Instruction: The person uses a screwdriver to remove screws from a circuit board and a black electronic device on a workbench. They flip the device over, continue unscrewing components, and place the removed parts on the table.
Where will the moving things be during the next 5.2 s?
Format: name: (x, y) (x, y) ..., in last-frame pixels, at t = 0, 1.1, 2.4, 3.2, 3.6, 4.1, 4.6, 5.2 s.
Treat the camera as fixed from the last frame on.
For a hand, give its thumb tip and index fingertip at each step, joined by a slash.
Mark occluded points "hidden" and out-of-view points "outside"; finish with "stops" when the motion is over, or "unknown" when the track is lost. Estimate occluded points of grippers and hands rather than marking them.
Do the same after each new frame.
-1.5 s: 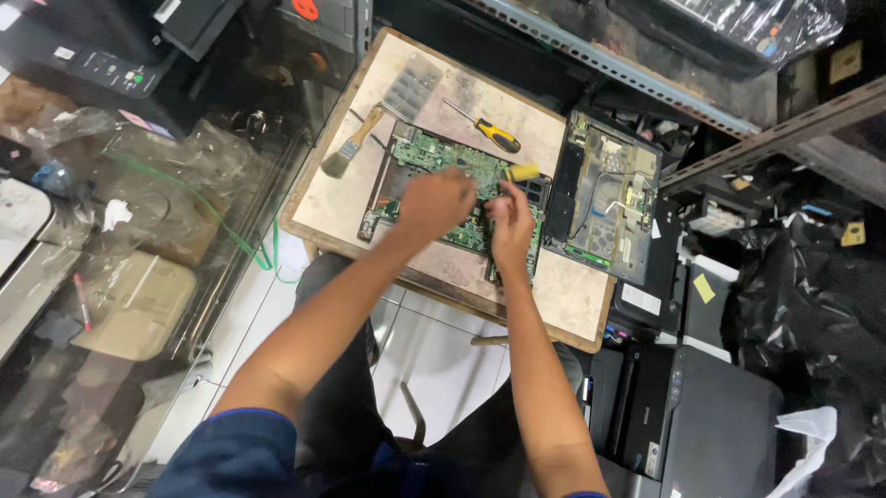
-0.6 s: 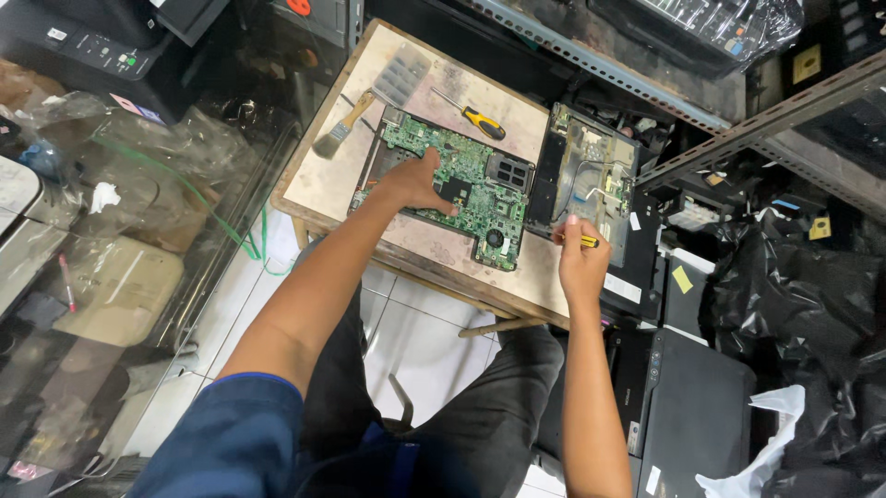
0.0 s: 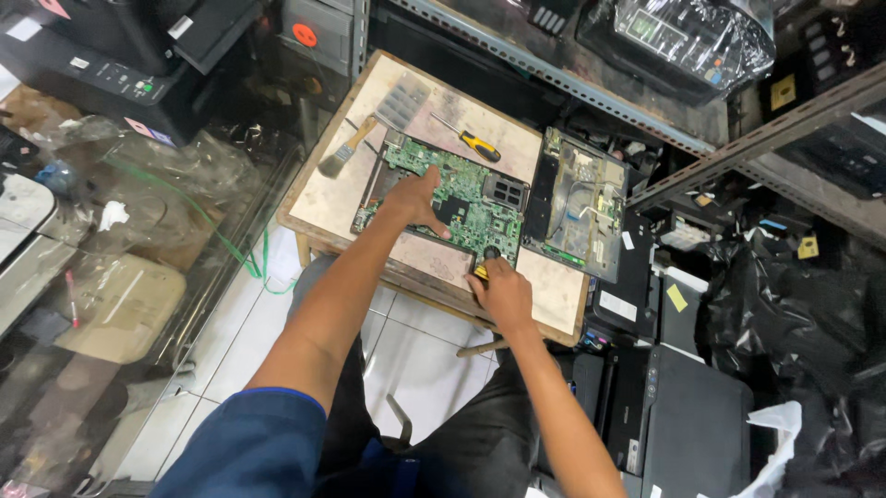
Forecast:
long thin screwdriver with yellow handle: (483, 274) (491, 283) (483, 289) (507, 294) (527, 296) stops
left hand: (453, 246)/(440, 191) (456, 241)/(440, 195) (502, 255)/(505, 218) (466, 215)/(432, 175) (458, 212)/(434, 176) (456, 207)/(439, 179) (446, 238)/(443, 165) (432, 258)/(447, 193)
right hand: (470, 285)/(487, 279) (479, 290)/(492, 287) (482, 297)/(488, 289) (493, 291)/(496, 286) (509, 286)/(506, 290) (510, 289)/(508, 288) stops

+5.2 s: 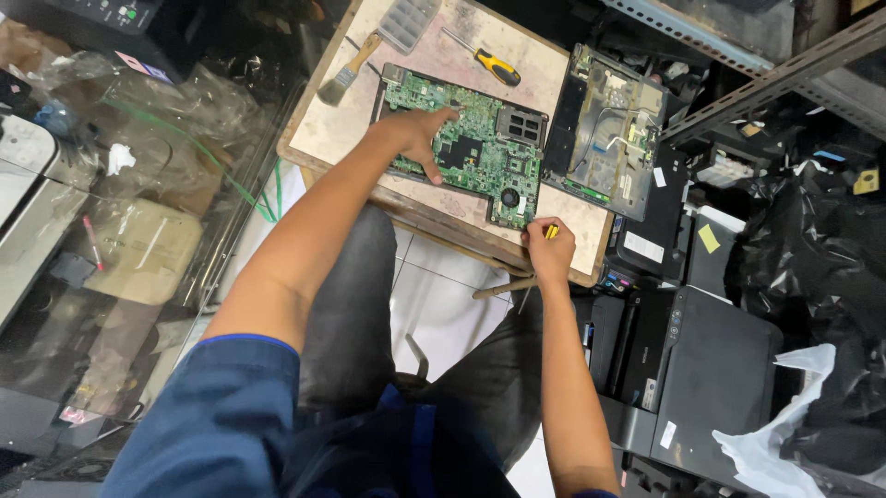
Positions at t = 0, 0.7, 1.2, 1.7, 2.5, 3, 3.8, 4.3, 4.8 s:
long thin screwdriver with yellow handle: (548, 241) (514, 241) (507, 234) (500, 239) (524, 240) (511, 239) (505, 245) (510, 244) (514, 243)
left hand: (445, 195)/(461, 123) (451, 191)/(452, 145) (452, 188)/(450, 147) (451, 186)/(449, 146) (453, 189)/(452, 145) (456, 189)/(457, 141) (459, 186)/(461, 134) (450, 189)/(448, 143) (444, 202)/(452, 133)
right hand: (532, 234)/(529, 233) (499, 234)/(505, 228) (497, 236)/(504, 234) (502, 248)/(504, 232) (514, 239)/(521, 238) (507, 236)/(509, 232) (503, 235)/(508, 235) stops

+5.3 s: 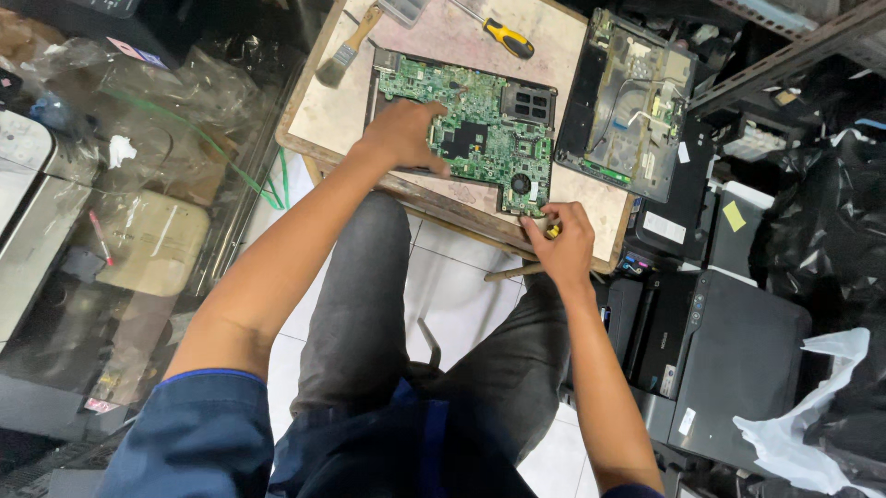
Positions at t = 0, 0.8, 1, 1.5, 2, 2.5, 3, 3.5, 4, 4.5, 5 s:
green laptop motherboard in black base: (464, 127) (469, 124) (479, 118) (493, 111) (473, 116) (474, 120) (457, 140) (462, 152) (458, 130) stops
long thin screwdriver with yellow handle: (552, 235) (568, 229) (571, 217) (583, 200) (587, 203) (504, 50) (511, 68) (526, 86) (537, 69) (535, 73) (526, 63)
left hand: (447, 180)/(449, 121) (500, 150)/(454, 86) (501, 148)/(459, 76) (504, 143)/(454, 71) (478, 106)/(420, 85) (462, 110)/(441, 90) (463, 143)/(438, 116) (462, 154)/(435, 127) (455, 137)/(436, 107) (456, 145)/(438, 115) (458, 134)/(437, 104)
right hand: (526, 229)/(545, 220) (551, 203)/(549, 214) (557, 192)/(558, 186) (570, 175)/(565, 176) (556, 190)/(559, 204) (475, 46)/(478, 28) (472, 72)/(475, 66) (507, 99)/(500, 100) (506, 74)/(501, 70) (496, 80)/(493, 79) (489, 74)/(490, 83)

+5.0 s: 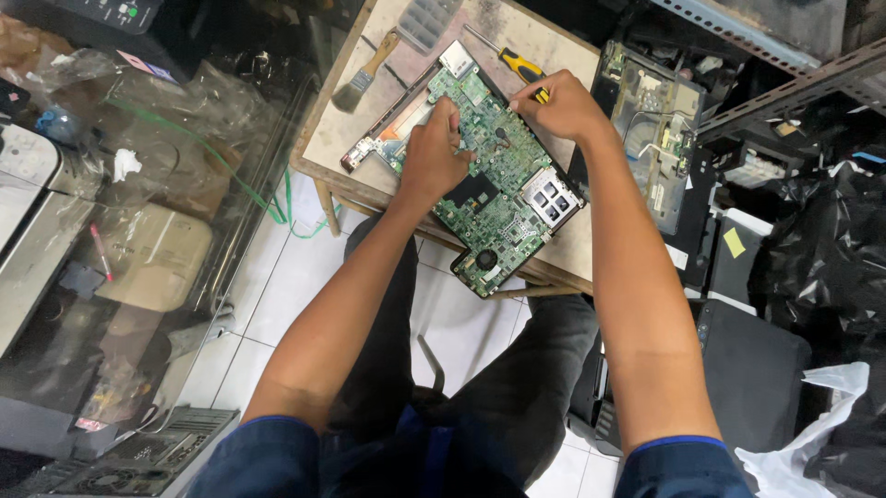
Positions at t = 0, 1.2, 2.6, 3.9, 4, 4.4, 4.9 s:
green laptop motherboard in black base: (475, 165) (469, 142) (455, 163) stops
long thin screwdriver with yellow handle: (544, 97) (631, 171) (571, 202) (553, 246) (554, 246) (551, 249) (552, 288)
left hand: (474, 164)/(454, 136) (457, 141)/(421, 114) (481, 176)/(446, 133) (459, 132)/(444, 124) (460, 132)/(443, 127) (460, 133)/(444, 122) (460, 131)/(443, 115)
right hand: (507, 106)/(507, 115) (595, 174)/(590, 166) (553, 205)/(548, 199) (537, 234)/(532, 231) (538, 234)/(534, 231) (539, 235)/(533, 232) (527, 278)/(524, 273)

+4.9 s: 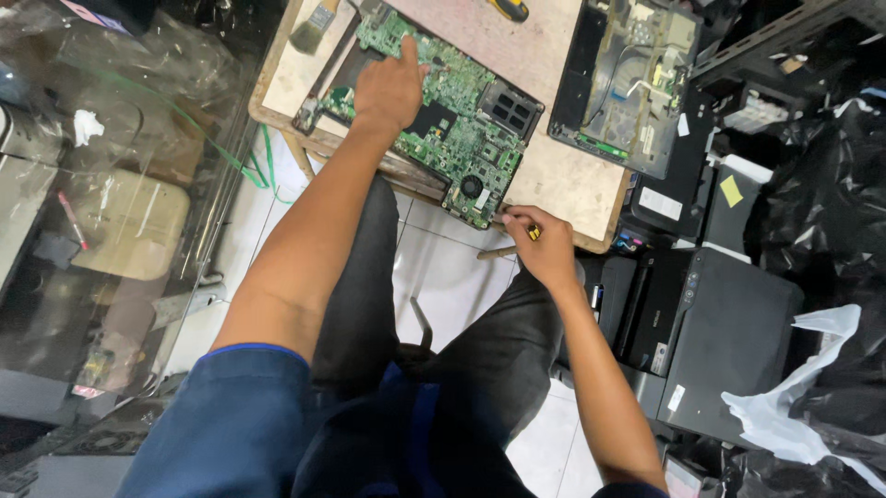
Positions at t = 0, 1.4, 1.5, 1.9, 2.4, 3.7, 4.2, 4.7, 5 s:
green laptop motherboard in black base: (432, 109) (428, 106) (428, 107) (428, 107) (429, 109) (433, 103) (444, 79) stops
long thin screwdriver with yellow handle: (534, 235) (551, 187) (551, 188) (551, 192) (549, 194) (547, 200) stops
left hand: (433, 69)/(413, 52) (416, 178)/(433, 89) (415, 180)/(435, 90) (407, 183)/(430, 95) (433, 172)/(412, 82) (465, 120)/(398, 46) (465, 109)/(413, 42) (473, 103)/(421, 30) (470, 102)/(410, 55)
right hand: (508, 226)/(506, 221) (535, 171)/(530, 169) (537, 173)/(531, 170) (533, 173)/(529, 171) (534, 173)/(529, 173) (534, 173)/(528, 178) (533, 177)/(530, 177) stops

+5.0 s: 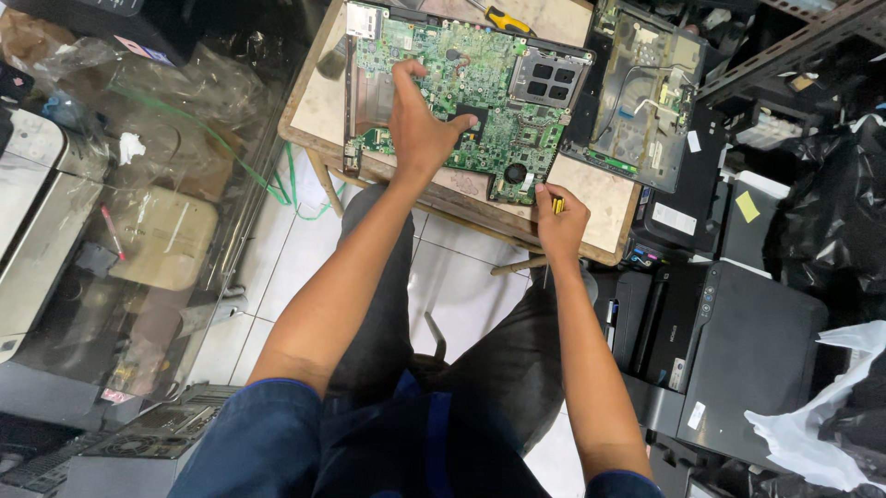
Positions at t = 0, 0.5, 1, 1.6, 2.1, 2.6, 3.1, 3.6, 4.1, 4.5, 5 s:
green laptop motherboard in black base: (464, 97) (463, 99) (464, 101) (463, 101) (445, 117) (432, 138) stops
long thin screwdriver with yellow handle: (556, 217) (557, 218) (556, 220) (557, 218) (560, 173) (550, 171) (551, 172) (640, 185) (643, 229) (632, 215) (607, 190)
left hand: (482, 119)/(427, 78) (481, 123)/(418, 97) (479, 129)/(418, 102) (478, 128)/(421, 104) (444, 126)/(401, 104) (429, 141)/(382, 114) (431, 141)/(381, 117) (494, 191)/(480, 131) (456, 207)/(506, 189) (454, 221)/(483, 180) (510, 221)/(508, 217)
right hand: (542, 194)/(537, 196) (542, 194)/(538, 198) (543, 196)/(538, 199) (547, 192)/(546, 186) (548, 150)/(543, 153) (535, 156)/(530, 162) (532, 152)/(529, 159) (701, 151)/(661, 149) (636, 237)/(630, 231) (627, 222)/(617, 216) (608, 211)/(605, 211)

